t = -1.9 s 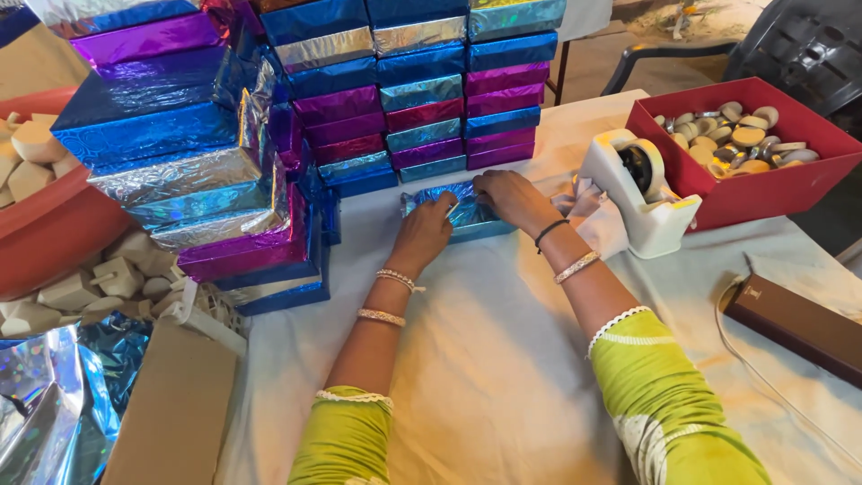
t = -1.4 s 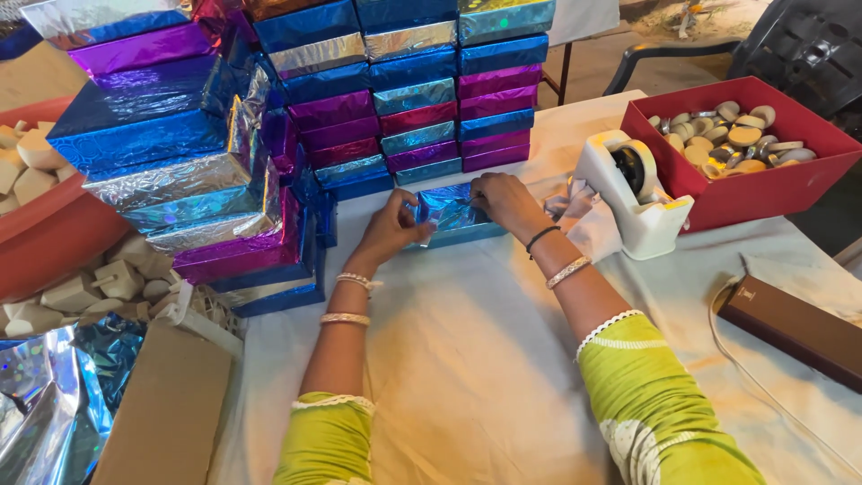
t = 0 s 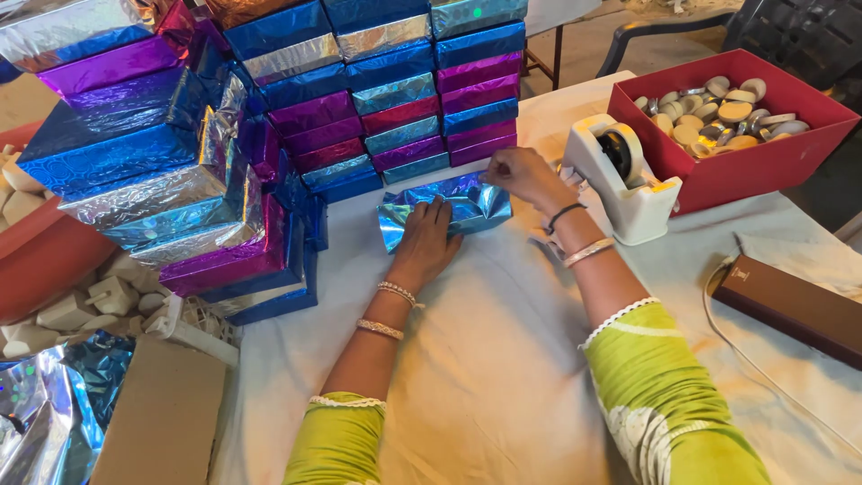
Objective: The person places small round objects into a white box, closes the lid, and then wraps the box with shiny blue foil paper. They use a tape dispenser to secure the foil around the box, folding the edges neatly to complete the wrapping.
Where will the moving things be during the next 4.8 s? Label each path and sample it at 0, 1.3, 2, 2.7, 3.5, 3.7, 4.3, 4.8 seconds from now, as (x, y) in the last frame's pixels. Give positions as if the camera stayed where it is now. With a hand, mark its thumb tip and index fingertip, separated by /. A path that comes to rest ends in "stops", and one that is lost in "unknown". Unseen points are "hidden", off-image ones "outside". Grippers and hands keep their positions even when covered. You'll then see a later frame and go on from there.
shiny blue foil wrapping paper: (450, 209) (454, 205) (442, 211) (455, 248) (459, 231) (461, 230) (442, 219) (442, 226)
small white box: hidden hidden hidden (474, 243) (455, 220) (456, 224) (452, 212) (451, 214)
left hand: (460, 236)/(449, 203) (462, 236)/(450, 198) (420, 205)/(418, 187) (427, 227)/(422, 206) (431, 236)/(430, 201) (433, 239)/(434, 207) (435, 233)/(431, 200) (435, 232)/(432, 203)
right hand: (482, 182)/(491, 175) (498, 195)/(502, 185) (454, 203)/(448, 192) (459, 206)/(455, 202) (496, 228)/(482, 161) (486, 228)/(490, 207) (468, 277)/(475, 256) (504, 269)/(487, 239)

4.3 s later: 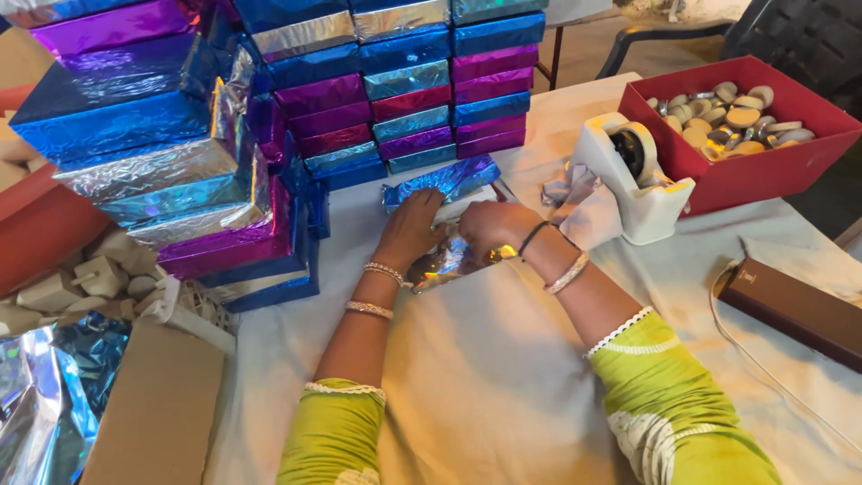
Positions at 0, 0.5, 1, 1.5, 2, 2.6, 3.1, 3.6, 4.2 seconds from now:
shiny blue foil wrapping paper: (450, 213) (450, 220) (456, 222) (449, 192) (449, 190) (455, 192) (442, 191) (451, 189) (459, 195)
left hand: (442, 227)/(441, 193) (443, 226)/(441, 197) (444, 224)/(442, 199) (459, 215)/(445, 201) (463, 229)/(443, 212) (419, 190)/(414, 192) (490, 205)/(482, 201) (476, 215)/(456, 182) (439, 193)/(427, 175)
right hand: (473, 273)/(481, 252) (511, 266)/(494, 235) (531, 238)/(494, 226) (501, 204)/(493, 188) (482, 184)/(489, 167) stops

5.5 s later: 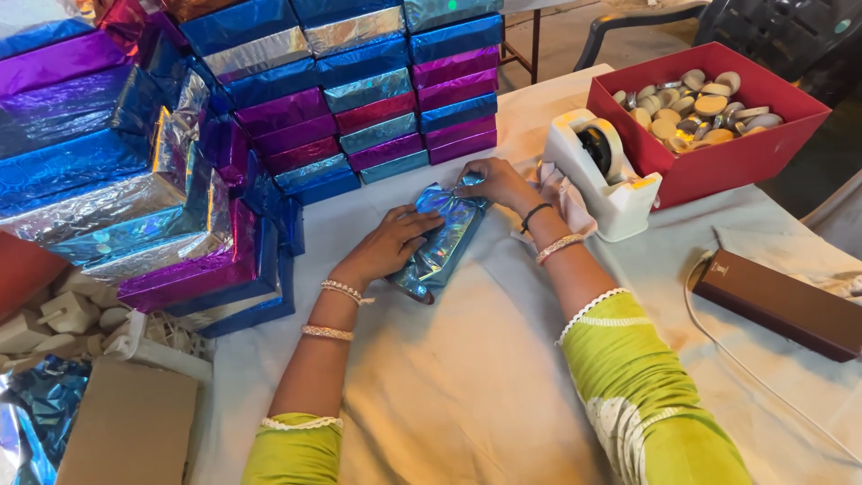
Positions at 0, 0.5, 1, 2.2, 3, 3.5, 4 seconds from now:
shiny blue foil wrapping paper: (440, 240) (444, 234) (447, 230) (452, 227) stops
strip of clear tape: hidden hidden hidden hidden hidden (643, 162) (651, 146)
left hand: (420, 244)/(442, 221) (422, 242)/(442, 220) (425, 241)/(443, 219) (429, 239)/(447, 215) stops
right hand: (457, 197)/(460, 185) (465, 169)/(466, 161) (495, 203)/(484, 191) (483, 146)/(482, 147) (666, 161)/(670, 160) (653, 162)/(663, 157) (667, 150)/(673, 151)

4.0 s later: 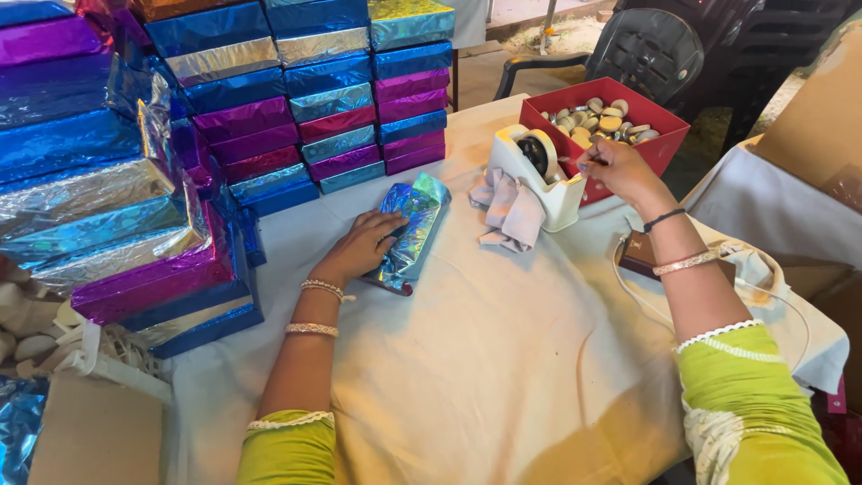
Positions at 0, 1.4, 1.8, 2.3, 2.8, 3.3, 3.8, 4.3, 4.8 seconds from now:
strip of clear tape: (568, 160) (557, 186) (418, 192) hidden hidden hidden hidden hidden hidden
right hand: (581, 163)/(585, 164) (556, 202)/(560, 206) (424, 204)/(424, 200) (410, 207)/(413, 209) (411, 201)/(399, 198) (412, 207)/(402, 194) (408, 204)/(408, 194) (442, 156)/(448, 156) (429, 213)/(449, 213)

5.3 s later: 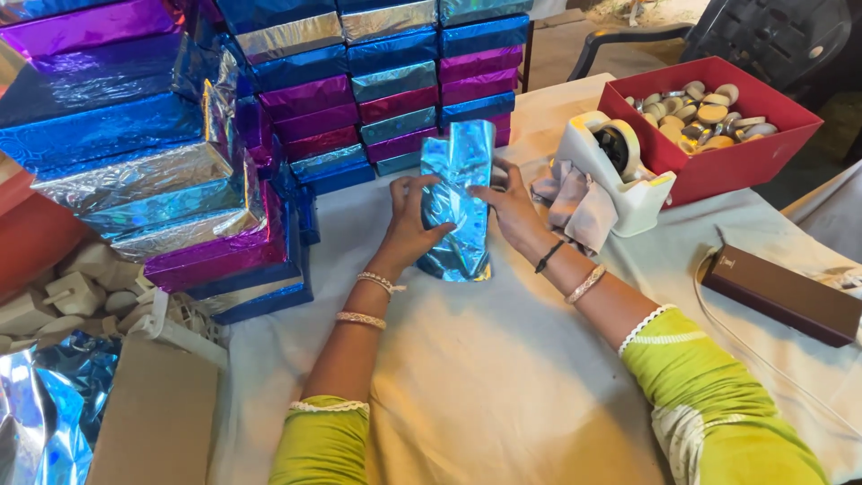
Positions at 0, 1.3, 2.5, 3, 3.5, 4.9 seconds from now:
left hand: (452, 229)/(437, 181) (457, 227)/(411, 176) (448, 183)/(421, 142) (443, 173)/(413, 140) (444, 173)/(410, 138) (417, 165)/(398, 167)
right hand: (474, 189)/(492, 161) (447, 174)/(457, 145) (454, 173)/(463, 165) (462, 167)/(479, 144) (466, 168)/(469, 143) (459, 189)/(429, 178)

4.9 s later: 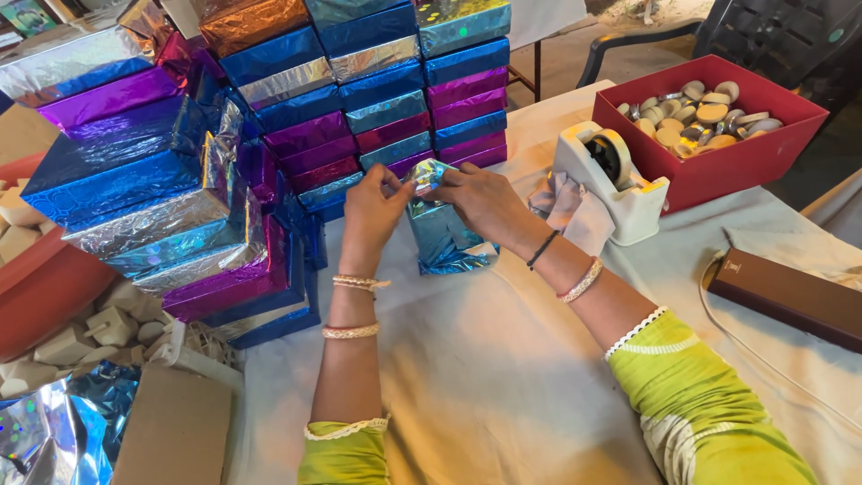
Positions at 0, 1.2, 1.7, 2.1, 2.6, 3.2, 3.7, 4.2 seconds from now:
left hand: (414, 185)/(396, 188) (406, 190)/(411, 181) (419, 195)/(423, 180) (415, 198)/(398, 150) (414, 201)/(389, 153) (413, 199)/(414, 188) (417, 193)/(414, 191) (409, 193)/(404, 180)
right hand: (455, 205)/(425, 197) (457, 197)/(440, 176) (449, 195)/(438, 170) (446, 179)/(458, 146) (454, 186)/(449, 153) (455, 186)/(451, 177) (458, 184)/(451, 180) (455, 184)/(449, 165)

